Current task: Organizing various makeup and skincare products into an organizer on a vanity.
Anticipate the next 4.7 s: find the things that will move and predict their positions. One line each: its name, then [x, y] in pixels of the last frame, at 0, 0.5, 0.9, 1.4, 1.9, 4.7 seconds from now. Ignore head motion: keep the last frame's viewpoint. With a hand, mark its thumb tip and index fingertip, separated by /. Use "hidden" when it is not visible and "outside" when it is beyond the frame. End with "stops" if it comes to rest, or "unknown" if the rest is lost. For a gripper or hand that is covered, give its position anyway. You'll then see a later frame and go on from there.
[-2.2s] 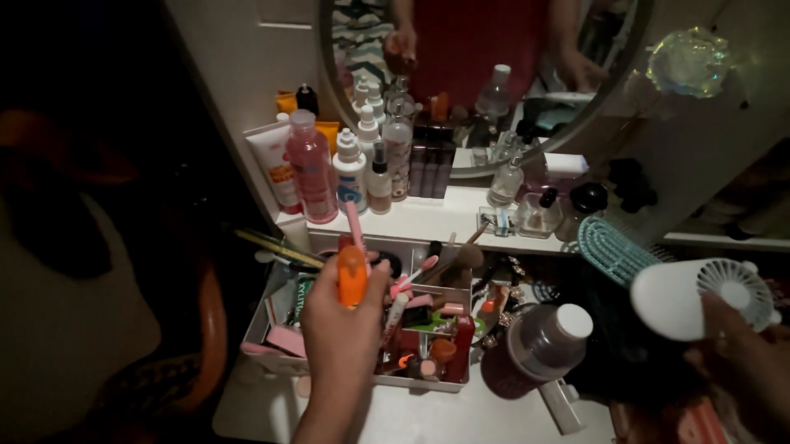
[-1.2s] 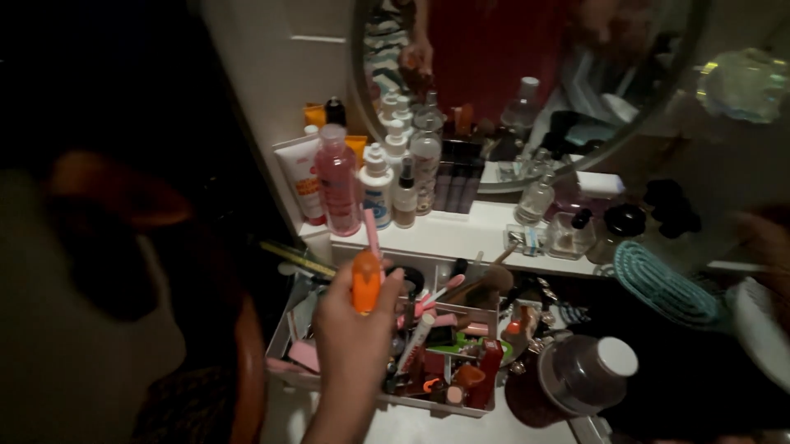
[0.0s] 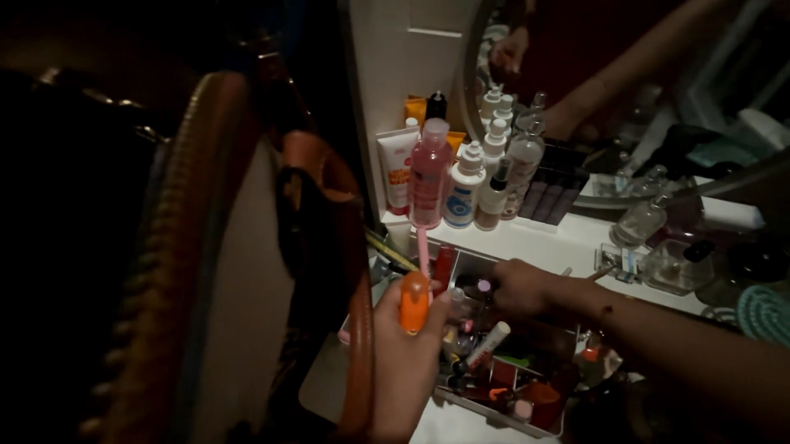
orange tube and pink pencil bunch: [416, 296] [422, 309] [444, 312] [468, 263] [506, 288] [559, 261]
round black compact: hidden [516, 260] [561, 234] [560, 238] [560, 238] [548, 234]
left hand: [447, 295]/[428, 284] [454, 316]/[446, 306] [478, 318]/[470, 304] [502, 257]/[492, 257] [525, 244]/[522, 248] unknown
right hand: [496, 303]/[484, 293] [542, 281]/[514, 263] [572, 275]/[557, 246] [572, 276]/[552, 260] [577, 269]/[566, 260] [553, 275]/[551, 266]

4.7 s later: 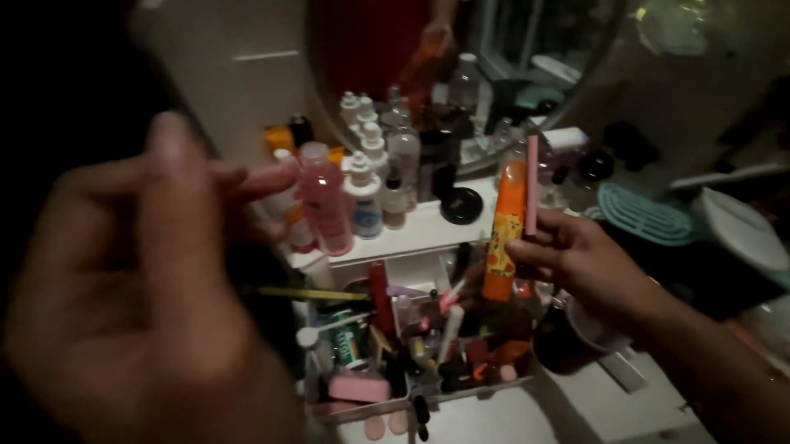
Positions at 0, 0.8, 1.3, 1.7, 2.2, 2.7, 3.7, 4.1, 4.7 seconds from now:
orange tube and pink pencil bunch: [509, 229] [520, 225] [533, 210] [551, 199] [550, 197] [500, 242] [563, 203] [617, 195] [616, 207]
lilac mascara tube: [405, 292] [405, 292] [405, 292] [415, 297] [420, 267] [451, 229] [533, 184] [589, 167] [585, 182]
right hand: [511, 244]/[501, 236] [522, 234]/[511, 227] [534, 217]/[527, 214] [557, 203]/[548, 203] [554, 203]/[543, 200] [509, 252]/[473, 245] [577, 203]/[550, 202] [626, 201]/[603, 196] [625, 208]/[602, 209]

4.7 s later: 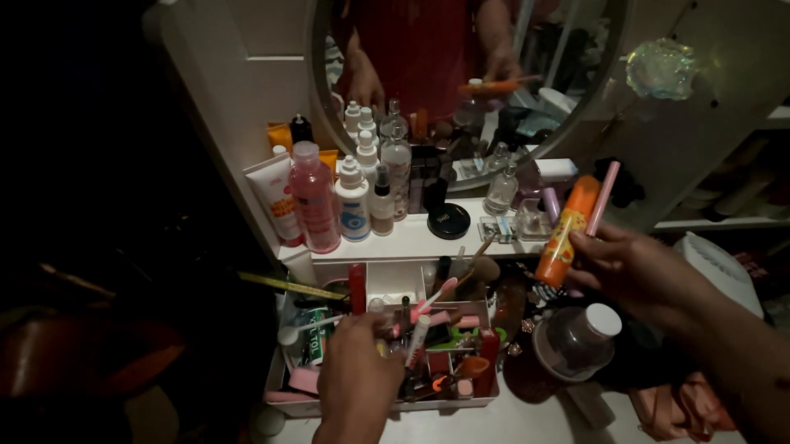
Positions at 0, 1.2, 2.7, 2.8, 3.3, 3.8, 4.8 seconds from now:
orange tube and pink pencil bunch: [570, 229] [506, 179] [524, 257] [516, 255] [440, 198] [409, 237] [387, 216]
lilac mascara tube: [552, 206] [470, 180] [511, 240] [497, 241] hidden hidden hidden
dark maroon lip gloss tube: hidden [371, 340] [400, 265] [417, 262] [450, 268] [440, 270] [425, 220]
left hand: [402, 357]/[383, 319] [386, 349]/[379, 326] [410, 264]/[384, 233] [419, 245]/[393, 219] [415, 225]/[448, 221] [410, 222]/[444, 224] [403, 196]/[410, 194]
right hand: [576, 231]/[559, 230] [514, 190]/[500, 184] [537, 246]/[508, 246] [529, 242]/[504, 247] [451, 242]/[438, 230] [457, 286]/[439, 258] [424, 223]/[429, 211]

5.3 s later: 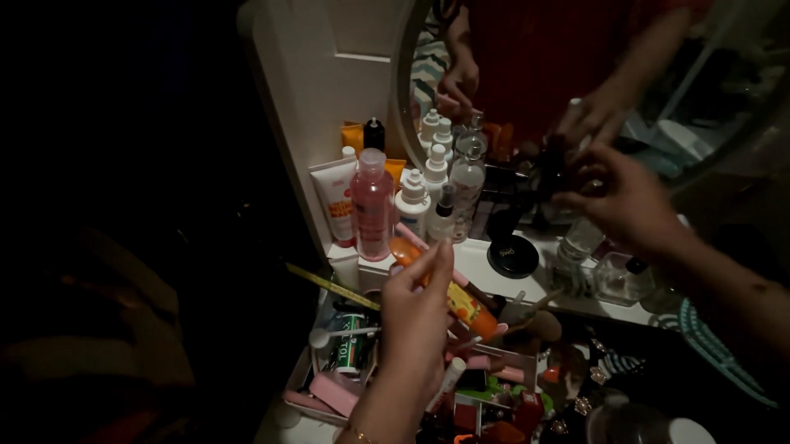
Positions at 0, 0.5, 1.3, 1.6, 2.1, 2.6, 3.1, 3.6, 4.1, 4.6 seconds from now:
orange tube and pink pencil bunch: [447, 289] [440, 293] [438, 301] [433, 305] [431, 305] [428, 307] [466, 289] [505, 353] [527, 420] [558, 416]
lilac mascara tube: hidden hidden hidden hidden hidden hidden hidden hidden [479, 390] [532, 414]
dark maroon lip gloss tube: [554, 179] [539, 196] [533, 194] [530, 193] [529, 196] [530, 200] hidden hidden hidden hidden
left hand: [444, 245]/[455, 247] [436, 249]/[449, 250] [431, 257]/[444, 256] [428, 263]/[438, 257] [424, 264]/[435, 261] [421, 271]/[427, 257] [466, 284]/[467, 251] [513, 352]/[518, 298] [540, 437]/[551, 371] [435, 433]/[416, 382]
right hand: [560, 200]/[571, 168] [539, 216]/[547, 193] [531, 215]/[537, 175] [532, 209]/[539, 179] [530, 212]/[540, 182] [531, 222]/[542, 181] [476, 337]/[467, 311] [503, 414]/[490, 405] outside outside

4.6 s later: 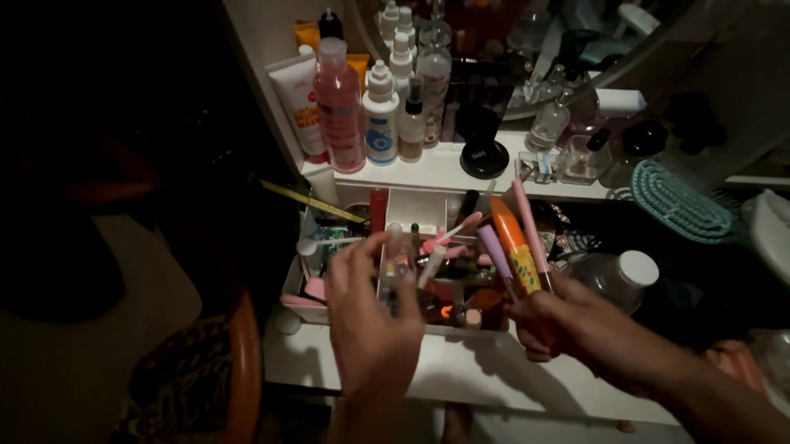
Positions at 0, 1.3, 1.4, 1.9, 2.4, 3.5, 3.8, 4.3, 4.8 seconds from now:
orange tube and pink pencil bunch: [518, 253] [621, 227] [617, 231] [514, 232] [392, 231] [369, 233] [357, 236] [400, 217] [381, 227]
lilac mascara tube: [496, 257] [592, 219] [588, 223] [487, 226] [389, 260] [367, 263] [355, 265] [395, 248] [379, 256]
dark lip tint tube with black cap: hidden hidden hidden hidden hidden [458, 255] [470, 229] [494, 166] [549, 87]
left hand: [410, 271]/[389, 234] [433, 312]/[426, 290] [434, 310]/[426, 290] [499, 278]/[428, 196] [403, 198]/[397, 194] [373, 202]/[362, 197] [360, 205]/[353, 201] [406, 181]/[396, 179] [382, 188]/[378, 188]
right hand: [516, 294]/[504, 292] [584, 275]/[575, 282] [582, 280]/[573, 288] [514, 284]/[499, 271] [450, 228]/[442, 242] [449, 251]/[460, 249] [467, 226]/[470, 217] [550, 157]/[542, 125] [575, 69]/[562, 50]

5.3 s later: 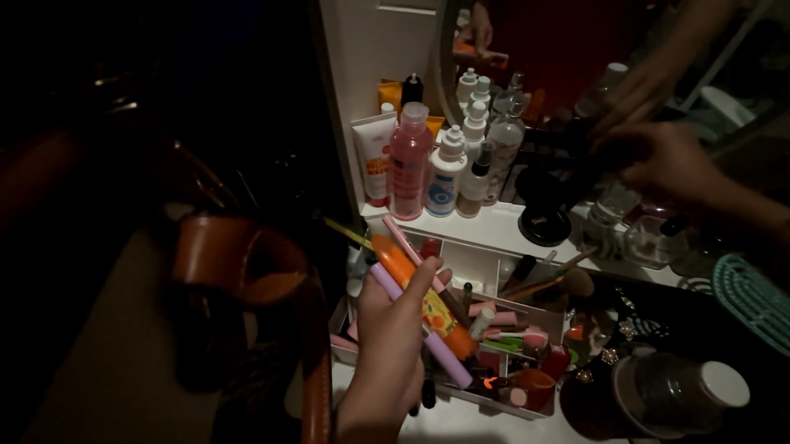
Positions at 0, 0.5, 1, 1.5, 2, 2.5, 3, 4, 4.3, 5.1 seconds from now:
lilac mascara tube: [422, 327] [419, 327] [418, 331] [419, 330] [424, 332] [432, 344] [423, 337] [409, 337] [409, 337] [411, 345]
green-handled powder brush: [562, 285] [562, 285] [562, 285] [548, 291] [530, 217] [470, 234] [434, 217] [406, 222] stops
amber-handled makeup brush: hidden hidden hidden hidden [536, 292] [536, 292] [539, 291] [446, 251] [454, 254] [463, 284]
left hand: [431, 263]/[425, 258] [428, 267]/[422, 262] [426, 270]/[425, 267] [429, 270]/[426, 268] [444, 260]/[439, 258] [478, 285]/[470, 286] [458, 268]/[445, 273] [428, 266]/[421, 265] [432, 270]/[427, 273] [435, 274]/[427, 279]
right hand: [624, 176]/[605, 143] [616, 185]/[595, 147] [608, 173]/[610, 146] [567, 296]/[563, 277] [584, 152]/[572, 164] [547, 216]/[544, 213] [559, 294]/[546, 269] [499, 216]/[493, 204] [579, 272]/[574, 271] [577, 285]/[575, 277]

